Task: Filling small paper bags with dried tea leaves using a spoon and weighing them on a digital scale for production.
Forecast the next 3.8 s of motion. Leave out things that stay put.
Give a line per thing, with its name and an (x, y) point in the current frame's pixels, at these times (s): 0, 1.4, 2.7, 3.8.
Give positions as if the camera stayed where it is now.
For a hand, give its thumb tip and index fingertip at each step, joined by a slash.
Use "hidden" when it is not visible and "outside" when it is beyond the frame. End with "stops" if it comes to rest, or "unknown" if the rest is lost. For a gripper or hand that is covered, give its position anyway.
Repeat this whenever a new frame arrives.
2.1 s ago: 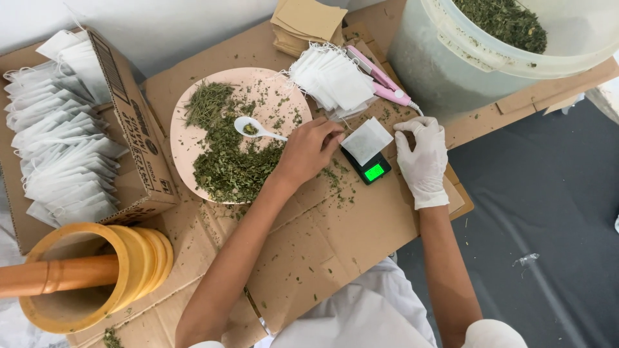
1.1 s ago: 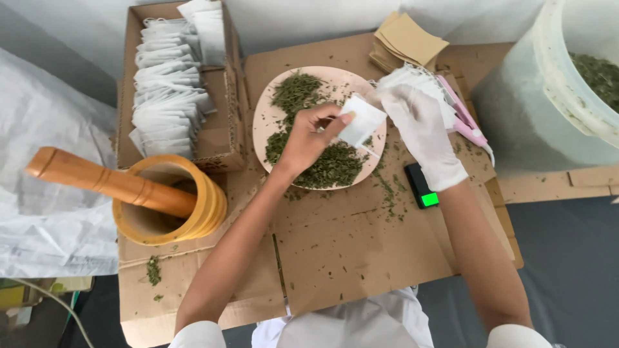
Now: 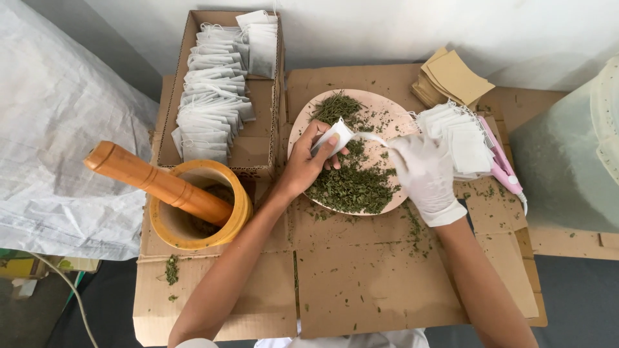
white paper tea bag: (333, 139) (358, 152) (357, 151) (344, 142)
white plastic spoon: (368, 137) (386, 156) (381, 159) (371, 161)
left hand: (333, 138)/(335, 140) (341, 144)/(355, 138) (346, 147)/(345, 143) (332, 136)/(336, 137)
right hand: (387, 149)/(391, 145) (385, 158)/(384, 154) (381, 162)/(384, 158) (380, 166)/(381, 158)

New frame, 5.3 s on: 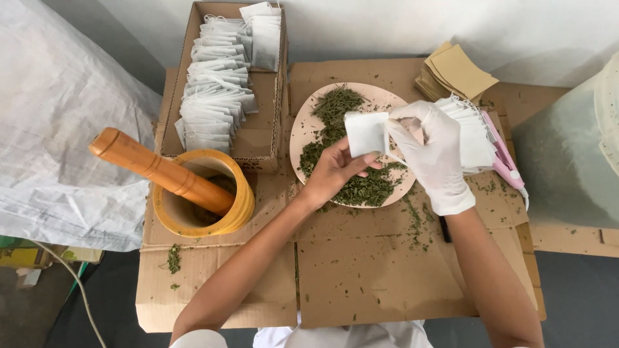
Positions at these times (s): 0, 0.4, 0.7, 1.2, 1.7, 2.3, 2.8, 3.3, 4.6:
white paper tea bag: (367, 133) (354, 150) (353, 150) (361, 151) (367, 146) (386, 150) (460, 187) (474, 200) (473, 201)
left hand: (371, 158)/(374, 135) (370, 154)/(373, 140) (365, 154)/(365, 150) (369, 161)/(371, 154) (372, 167)/(375, 154) (378, 158)/(383, 156) (440, 175)/(434, 184) (459, 188)/(449, 191) (454, 183)/(446, 183)
right hand: (385, 122)/(391, 119) (371, 143)/(376, 140) (373, 145)/(373, 141) (377, 144)/(382, 140) (387, 138)/(395, 138) (404, 143)/(409, 138) (479, 190)/(491, 181) (493, 204)/(503, 195) (507, 211)/(508, 203)

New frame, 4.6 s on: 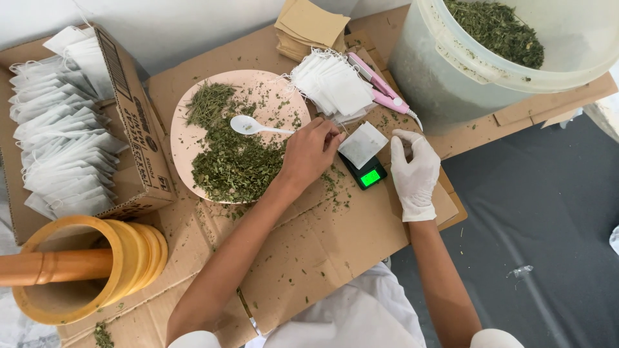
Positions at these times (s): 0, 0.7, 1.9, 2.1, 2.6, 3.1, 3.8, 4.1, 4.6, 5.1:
white paper tea bag: (364, 144) (342, 143) (54, 66) (48, 68) (74, 76) (91, 77) (80, 82) (82, 82) stops
left hand: (340, 135)/(335, 138) (314, 125)/(317, 109) (197, 144)/(202, 132) (182, 148)/(189, 136) (171, 134)/(104, 116) (173, 138)/(110, 118) (173, 139)/(114, 120) (174, 139)/(114, 121) (176, 141)/(117, 120) (169, 138)/(113, 122)
right hand: (396, 140)/(395, 132) (355, 133)/(349, 128) (61, 45)/(50, 45) (57, 49)/(49, 51) (78, 54)/(70, 53) (86, 54)/(94, 50) (75, 64)/(91, 64) (67, 65)/(92, 61) (100, 79)/(100, 67) (101, 93)/(93, 61)

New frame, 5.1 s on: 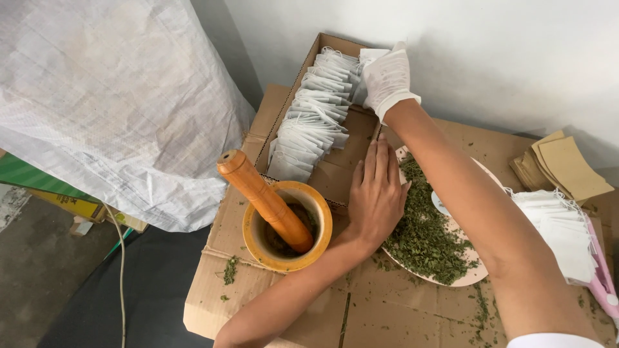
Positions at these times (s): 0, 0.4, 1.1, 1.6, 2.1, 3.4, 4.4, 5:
white paper tea bag: (361, 88) (362, 88) (373, 86) stops
white paper tea bag: hidden hidden hidden hidden hidden (618, 271) (490, 230) (491, 232)
left hand: (407, 181)/(390, 147) (408, 182)/(392, 148) (413, 177)/(396, 144) (418, 180)/(424, 166) (484, 237)/(502, 229) (554, 238)/(602, 232) (487, 233)/(469, 241) (484, 239)/(481, 247)
right hand: (363, 104)/(377, 80) (380, 87)/(384, 89) (393, 72)/(376, 82) (432, 168)/(414, 151) (563, 243)/(580, 236) outside (477, 240)/(499, 237) (481, 240)/(498, 238)

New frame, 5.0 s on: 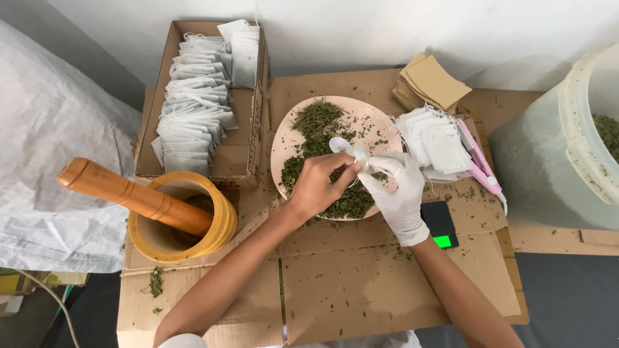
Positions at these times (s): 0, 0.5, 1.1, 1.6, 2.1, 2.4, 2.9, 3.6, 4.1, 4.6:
white paper tea bag: (361, 158) (365, 162) (358, 164) (355, 162) (352, 165) (351, 164) (345, 172) (346, 168) (358, 155) (352, 164)
left hand: (358, 166)/(359, 174) (359, 164)/(357, 176) (357, 168)/(351, 174) (347, 156)/(339, 132) (345, 157)/(345, 162) (348, 159)/(345, 158) (355, 164)/(357, 160) (349, 162)/(354, 160) (355, 173)/(359, 169) (364, 188)/(367, 183)
right hand: (354, 167)/(367, 160) (369, 166)/(368, 166) (351, 181)/(363, 160) (374, 171)/(371, 171) (371, 168)/(379, 165) (374, 163)/(375, 161) (360, 169)/(360, 163) (352, 180)/(345, 169) (372, 162)/(361, 158) (361, 169)/(345, 169)

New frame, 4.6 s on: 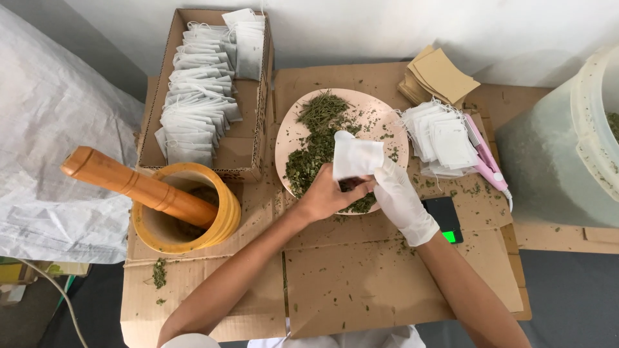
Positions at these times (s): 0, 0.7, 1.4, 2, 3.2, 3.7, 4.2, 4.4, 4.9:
white plastic spoon: (343, 136) (343, 136) (343, 136) (343, 136) (366, 173) (397, 149) (351, 168) (354, 160) (384, 135)
white paper tea bag: (358, 159) (358, 176) (360, 168) (347, 157) (304, 150) (307, 150) (311, 154) (310, 153) (302, 147)
left hand: (370, 183)/(373, 178) (359, 158)/(363, 167) (369, 187)/(366, 153) (356, 171)/(352, 143) (320, 161)/(300, 134) (323, 161)/(306, 136) (324, 163)/(311, 136) (324, 163)/(311, 136) (316, 155)/(300, 131)
right hand: (368, 163)/(351, 163) (357, 181)/(347, 179) (386, 185)/(365, 126) (420, 182)/(368, 157) (387, 176)/(377, 174) (401, 163)/(403, 167) (363, 162)/(358, 164) (370, 162)/(366, 157) (405, 142)/(406, 138)

